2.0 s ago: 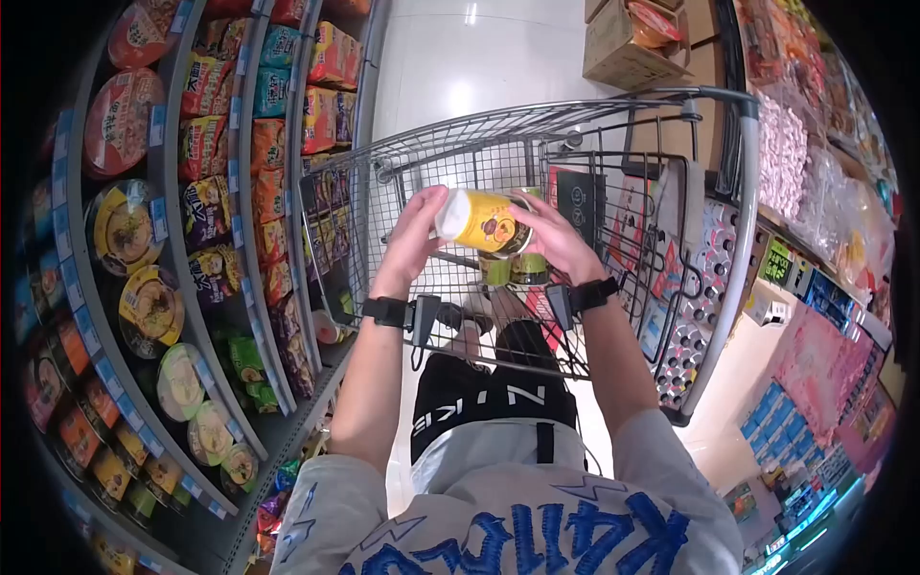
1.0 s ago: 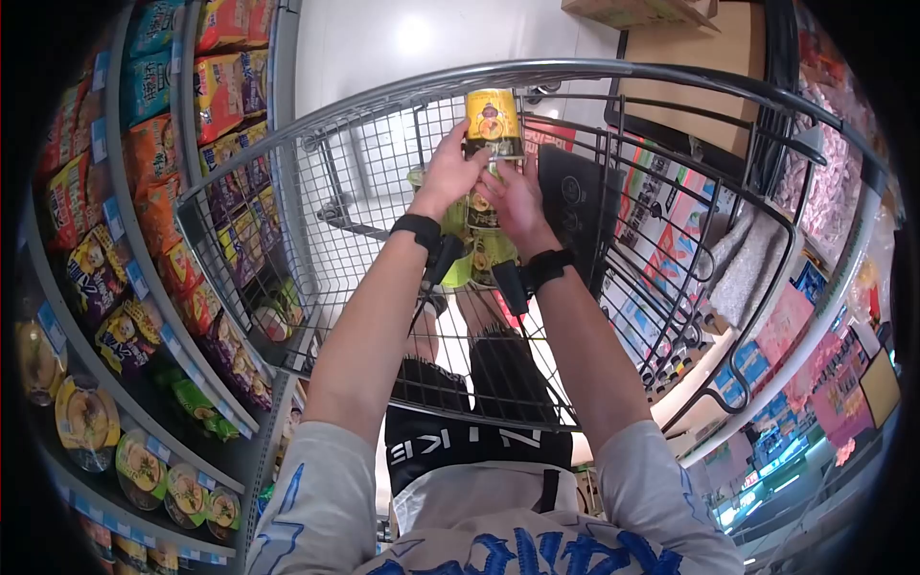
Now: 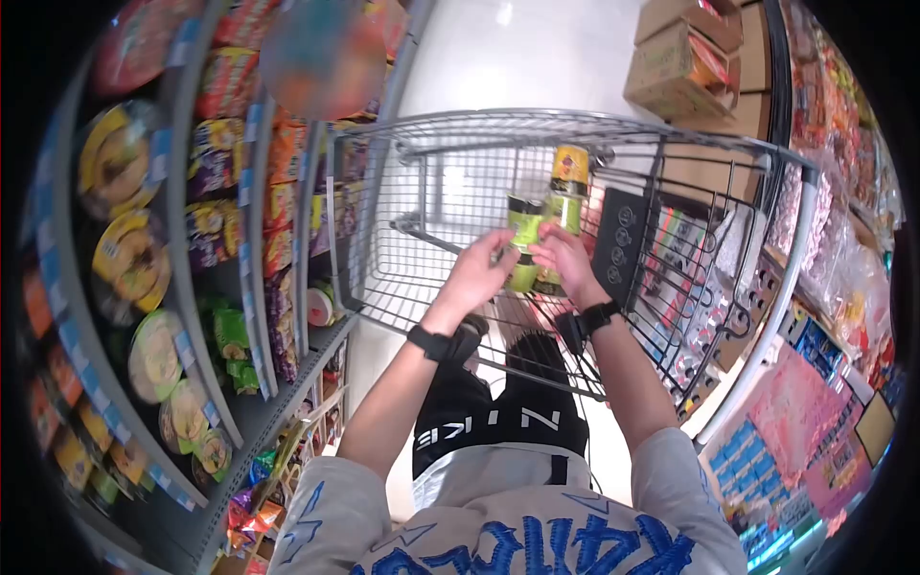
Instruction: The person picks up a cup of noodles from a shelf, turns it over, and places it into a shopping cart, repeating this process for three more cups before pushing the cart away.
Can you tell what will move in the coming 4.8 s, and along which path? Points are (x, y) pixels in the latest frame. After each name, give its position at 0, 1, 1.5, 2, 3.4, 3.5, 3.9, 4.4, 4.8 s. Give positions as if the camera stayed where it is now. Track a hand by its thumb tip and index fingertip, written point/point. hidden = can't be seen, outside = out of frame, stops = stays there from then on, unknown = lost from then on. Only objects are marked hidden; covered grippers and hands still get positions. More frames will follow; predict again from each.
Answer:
yellow noodle cup: hidden (123, 475) (123, 475) (118, 491) (186, 547) (188, 543) (189, 543) (181, 539) (182, 548)
left hand: (518, 253)/(511, 239) (243, 493)/(230, 475) (153, 512)/(144, 504) (142, 510)/(129, 500) (200, 569)/(180, 540) (201, 565)/(181, 535) (211, 567)/(185, 533) (198, 553)/(184, 525) (210, 568)/(187, 546)
right hand: (547, 239)/(539, 229) (267, 473)/(262, 455) (145, 515)/(120, 481) (139, 500)/(113, 471) (219, 558)/(177, 534) (220, 555)/(179, 529) (213, 559)/(181, 528) (212, 555)/(178, 548) (213, 563)/(175, 548)

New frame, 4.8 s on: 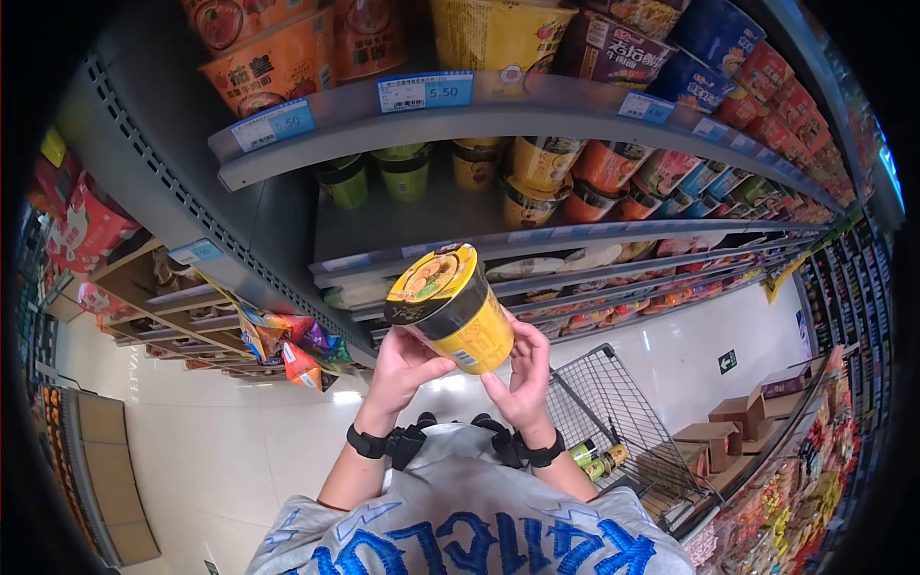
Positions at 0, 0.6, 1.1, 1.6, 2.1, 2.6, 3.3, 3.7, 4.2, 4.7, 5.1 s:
yellow noodle cup: (451, 309) (456, 326) (455, 320) (459, 333) (452, 339) (436, 329) (420, 324) (413, 324) (399, 331) (438, 345) (518, 375)
left hand: (449, 363)/(430, 310) (452, 374)/(432, 306) (443, 360)/(422, 303) (452, 377)/(432, 312) (438, 380)/(429, 317) (399, 342)/(398, 305) (410, 376)/(392, 312) (399, 357)/(365, 291) (349, 324)/(380, 318) (390, 330)/(419, 339) (470, 339)/(487, 335)
right hand: (480, 375)/(515, 323) (509, 373)/(503, 329) (475, 374)/(498, 321) (499, 380)/(497, 322) (514, 364)/(471, 338) (466, 376)/(477, 322) (456, 362)/(465, 328) (458, 362)/(460, 340) (425, 367)/(432, 327) (465, 375)/(472, 346) (513, 405)/(545, 378)

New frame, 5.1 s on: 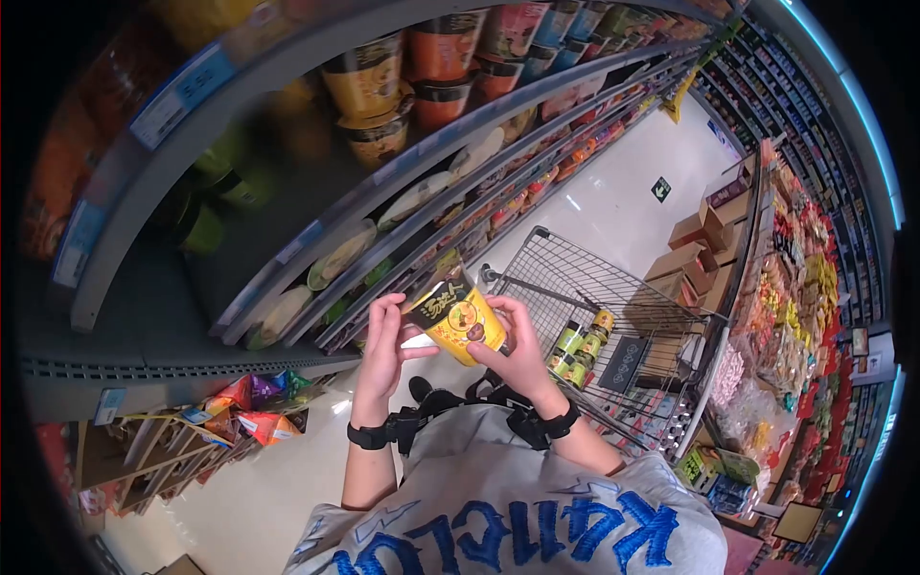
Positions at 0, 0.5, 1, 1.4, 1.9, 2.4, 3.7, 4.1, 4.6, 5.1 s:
yellow noodle cup: (604, 322) (604, 322) (604, 322) (604, 322) (604, 322) (604, 322) (604, 322) (604, 322) (610, 317) (634, 298)
yellow noodle cup: (457, 316) (597, 303) (619, 310) (611, 309) (600, 310) (600, 307) (589, 314) (589, 314) (596, 306) (621, 286)
metal wire shopping cart: (592, 336) (592, 336) (592, 336) (592, 336) (592, 336) (592, 336) (592, 336) (592, 336) (640, 330) (670, 294)
left hand: (388, 307)/(405, 291) (577, 286)/(562, 280) (621, 300)/(600, 286) (611, 302)/(590, 299) (606, 314)/(588, 308) (603, 313)/(589, 306) (569, 339)/(564, 331) (535, 371)/(527, 361) (513, 370)/(503, 358) (519, 344)/(507, 334)
right hand: (470, 348)/(487, 303) (620, 309)/(622, 281) (637, 310)/(625, 311) (623, 318)/(608, 317) (609, 317)/(598, 322) (605, 317)/(602, 319) (580, 353)/(578, 352) (581, 391)/(581, 385) (577, 377)/(577, 375) (601, 342)/(603, 340)

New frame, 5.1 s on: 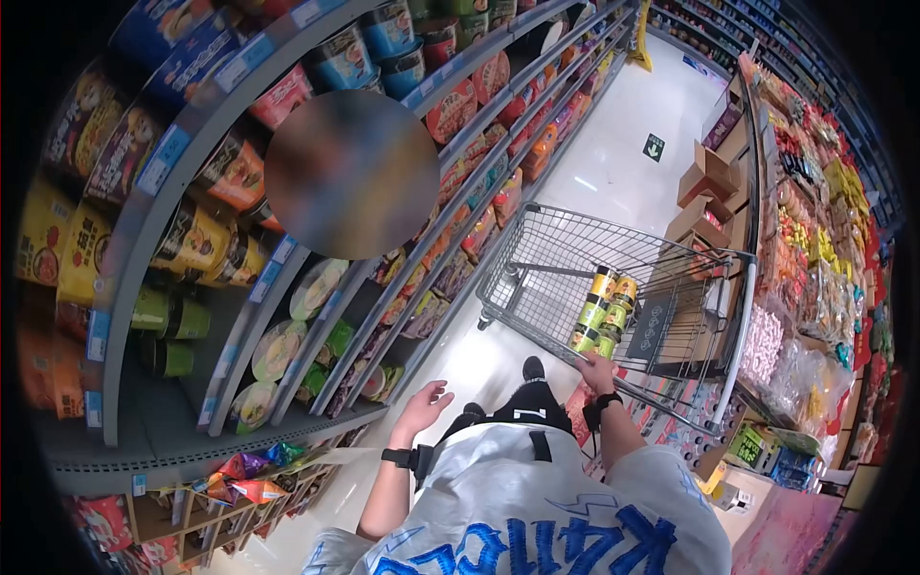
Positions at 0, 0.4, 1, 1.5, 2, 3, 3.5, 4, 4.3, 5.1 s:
yellow noodle cup: (625, 290) (642, 259) (646, 237) (621, 234) (596, 241) stops
yellow noodle cup: (604, 283) (622, 251) (626, 228) (603, 225) (584, 236) stops
yellow noodle cup: (193, 239) (193, 239) (193, 239) (193, 239) (193, 239) (198, 258) (207, 295) (264, 316) (254, 293) (269, 284)
metal wire shopping cart: (611, 305) (631, 272) (635, 254) (608, 242) (566, 240) stops
left hand: (451, 397)/(445, 385) (493, 343)/(486, 336) (494, 313)/(489, 309) (445, 310)/(442, 301) (276, 290)/(272, 278) (198, 269)/(164, 273) (222, 316)/(179, 312) (270, 356)/(241, 330) (243, 332)/(193, 324) (242, 306)/(206, 309)
right hand: (575, 361)/(581, 356) (593, 319)/(597, 317) (589, 285)/(594, 284) (576, 287)/(589, 276) (340, 257)/(333, 245) (214, 289)/(205, 231) (251, 306)/(239, 259) (289, 277)/(269, 309) (294, 268)/(267, 287) (303, 237)/(284, 273)

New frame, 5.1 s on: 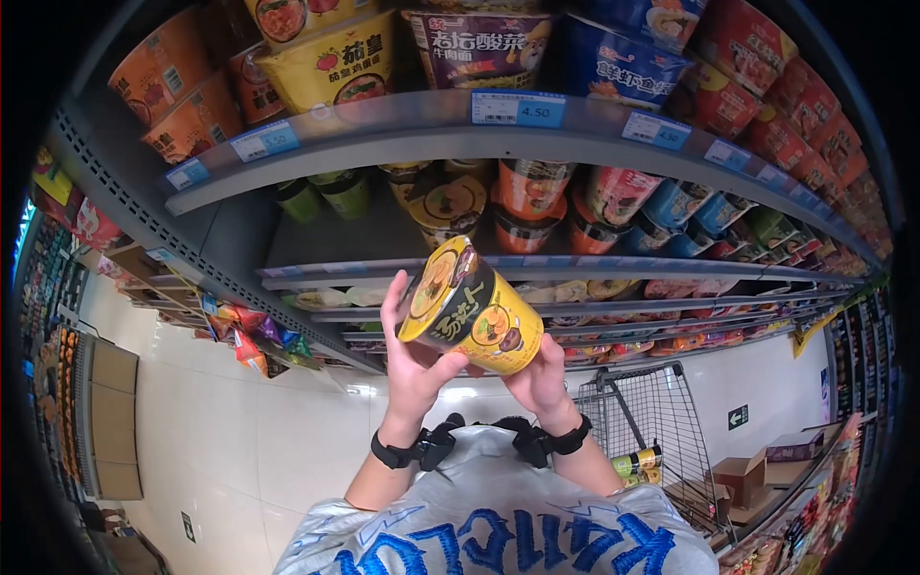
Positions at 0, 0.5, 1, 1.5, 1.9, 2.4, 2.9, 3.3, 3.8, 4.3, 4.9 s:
yellow noodle cup: (471, 309) (454, 304) (467, 316) (451, 305) (457, 311) (431, 299) (442, 285) (431, 295) (444, 293) (461, 308) (451, 314)
left hand: (464, 353)/(408, 276) (448, 343)/(417, 294) (468, 375)/(439, 307) (441, 353)/(415, 300) (449, 370)/(418, 302) (423, 353)/(400, 296) (416, 328)/(399, 284) (401, 329)/(394, 281) (392, 337)/(395, 285) (416, 344)/(390, 264) (374, 309)/(418, 314)
right hand: (546, 332)/(490, 314) (501, 367)/(500, 297) (525, 369)/(498, 315) (466, 376)/(509, 293) (525, 356)/(492, 314) (465, 370)/(484, 291) (474, 351)/(480, 291) (474, 342)/(474, 292) (453, 355)/(471, 295) (470, 371)/(500, 312) (460, 359)/(484, 315)

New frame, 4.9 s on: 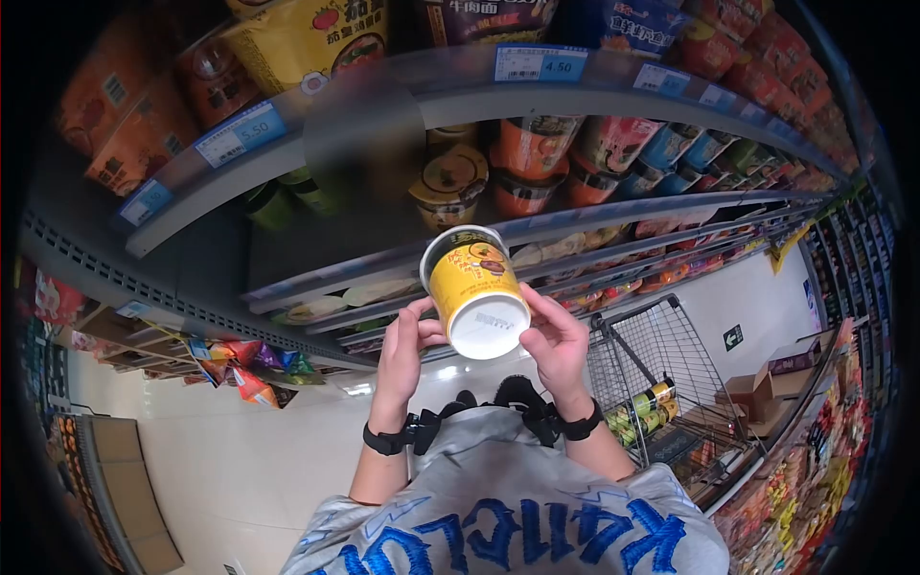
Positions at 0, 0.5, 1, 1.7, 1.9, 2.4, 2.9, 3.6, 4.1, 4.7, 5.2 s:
yellow noodle cup: (476, 292) (524, 299) (674, 305) (727, 363) (722, 365) (674, 375) (652, 383) (640, 388) (634, 394) (633, 394) (659, 386)
left hand: (398, 305)/(440, 299) (460, 294)/(496, 306) (635, 289)/(632, 285) (720, 363)/(712, 352) (716, 364)/(707, 357) (673, 378)/(654, 366) (655, 384)/(637, 374) (632, 399)/(624, 392) (630, 397)/(618, 383) (632, 396)/(618, 388) (665, 372)/(655, 371)
right hand: (512, 336)/(523, 285) (553, 337)/(560, 295) (679, 348)/(689, 321) (717, 380)/(719, 379) (715, 379)/(714, 380) (669, 388)/(671, 384) (648, 395)/(638, 404) (630, 400)/(623, 402) (620, 407)/(614, 411) (621, 406)/(616, 406) (643, 415)/(637, 417)

